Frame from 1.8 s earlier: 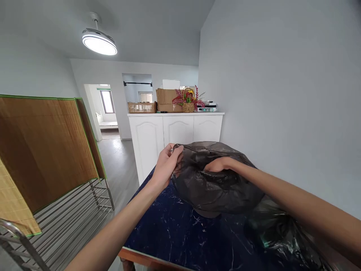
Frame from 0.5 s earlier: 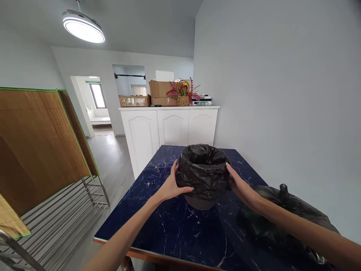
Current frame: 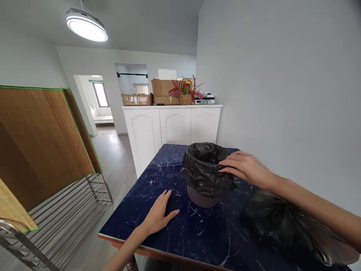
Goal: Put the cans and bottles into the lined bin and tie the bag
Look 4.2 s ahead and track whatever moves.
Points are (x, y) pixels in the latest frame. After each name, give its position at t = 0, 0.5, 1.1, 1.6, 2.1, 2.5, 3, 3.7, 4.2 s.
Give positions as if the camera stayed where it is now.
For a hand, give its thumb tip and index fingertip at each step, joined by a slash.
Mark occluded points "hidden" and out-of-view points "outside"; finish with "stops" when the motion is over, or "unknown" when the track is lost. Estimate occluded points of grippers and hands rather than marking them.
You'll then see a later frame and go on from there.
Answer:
small grey plastic bin: (204, 193) (245, 176) (249, 178) stops
black bin liner: (208, 169) (249, 156) (257, 158) stops
left hand: (177, 211)/(172, 190) (168, 212)/(168, 197) (165, 215)/(165, 200) (159, 214)/(160, 199) (159, 213)/(159, 201) stops
right hand: (222, 170)/(216, 167) (251, 154)/(252, 153) (209, 213)/(203, 208) (208, 221)/(203, 217) (208, 221)/(205, 219) stops

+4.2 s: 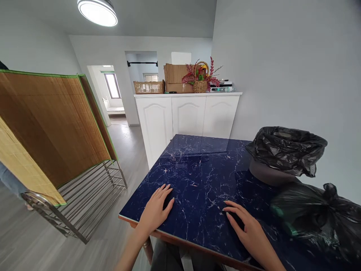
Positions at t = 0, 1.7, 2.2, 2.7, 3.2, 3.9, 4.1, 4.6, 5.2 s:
black plastic garbage bag: (322, 222) hidden (234, 190) (198, 178) (201, 175) (199, 174) (199, 174) (197, 173) (195, 171)

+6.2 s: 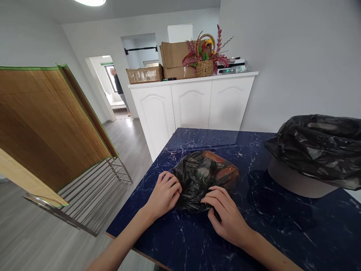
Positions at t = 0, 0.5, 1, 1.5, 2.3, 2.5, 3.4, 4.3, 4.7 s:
black plastic garbage bag: (203, 178) (201, 179) (200, 181) (200, 181) (201, 182) (200, 184) (196, 182) stops
clear bottle with teal cap: hidden hidden (180, 181) (180, 181) (179, 180) (173, 170) (157, 151) stops
left hand: (178, 189)/(181, 193) (163, 184)/(175, 182) (175, 189)/(169, 200) (168, 180)/(167, 184) (177, 180)/(174, 174) (161, 168)/(160, 162) (155, 133)/(154, 134) (165, 170)/(163, 168) (193, 200)/(187, 186)
right hand: (212, 205)/(200, 203) (207, 209)/(195, 207) (205, 211)/(192, 207) (204, 211)/(191, 207) (204, 210)/(192, 206) (204, 210)/(192, 207) (205, 209)/(194, 208) (205, 210)/(193, 206) (205, 213)/(193, 211)

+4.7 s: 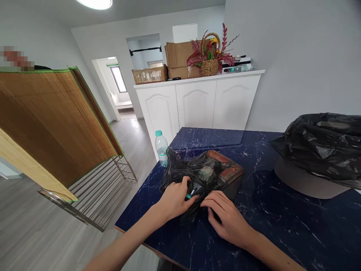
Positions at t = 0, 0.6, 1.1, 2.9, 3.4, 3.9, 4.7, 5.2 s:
black plastic garbage bag: (203, 178) (204, 183) (199, 183) (206, 180) (209, 178) (207, 178) (201, 188) (202, 186)
clear bottle with teal cap: (195, 190) (173, 174) (148, 159) (155, 159) stops
orange soda can: hidden hidden hidden hidden hidden hidden (132, 192) (143, 182)
left hand: (198, 196)/(192, 184) (158, 163)/(155, 161) (146, 143)/(141, 143) (195, 188)/(199, 187) unknown
right hand: (210, 209)/(198, 207) (211, 209)/(201, 209) (210, 208)/(199, 207) (213, 208)/(204, 209) (218, 210)/(209, 212) (219, 207)/(210, 208) (214, 211)/(205, 212) (214, 209)/(205, 209)

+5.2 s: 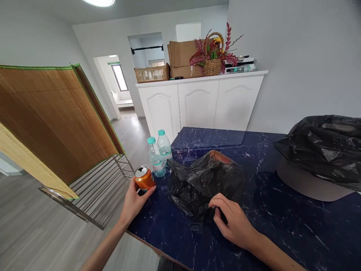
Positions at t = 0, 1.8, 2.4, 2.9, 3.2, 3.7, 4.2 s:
black plastic garbage bag: (205, 186) (232, 176) (239, 196) (233, 215) (234, 218) stops
orange soda can: hidden (231, 157) (251, 177) (137, 169) (137, 208) (139, 210) (135, 195)
left hand: (155, 186)/(146, 178) (231, 166)/(232, 162) (251, 200)/(247, 167) (151, 169)/(146, 150) (145, 218)/(147, 182) (137, 202)/(149, 199) (142, 199)/(153, 200)
right hand: (217, 209)/(208, 210) (249, 167)/(247, 161) (253, 164)/(252, 164) (253, 186)/(252, 187) (255, 192)/(254, 191) stops

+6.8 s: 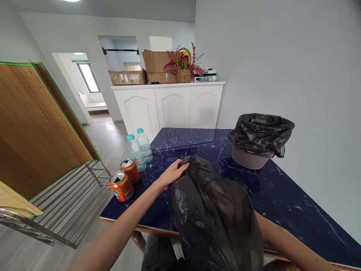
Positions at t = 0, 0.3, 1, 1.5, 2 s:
black plastic garbage bag: (214, 215) (200, 206) (199, 199) (204, 198) (207, 196)
left hand: (190, 163)/(189, 168) (170, 160)/(169, 161) (181, 197)/(180, 176) (170, 196)/(171, 180) (184, 204)/(184, 180)
right hand: (222, 226)/(210, 206) (234, 197)/(226, 182) (196, 259)/(179, 231) (271, 247)/(246, 228) (172, 196)/(169, 178)

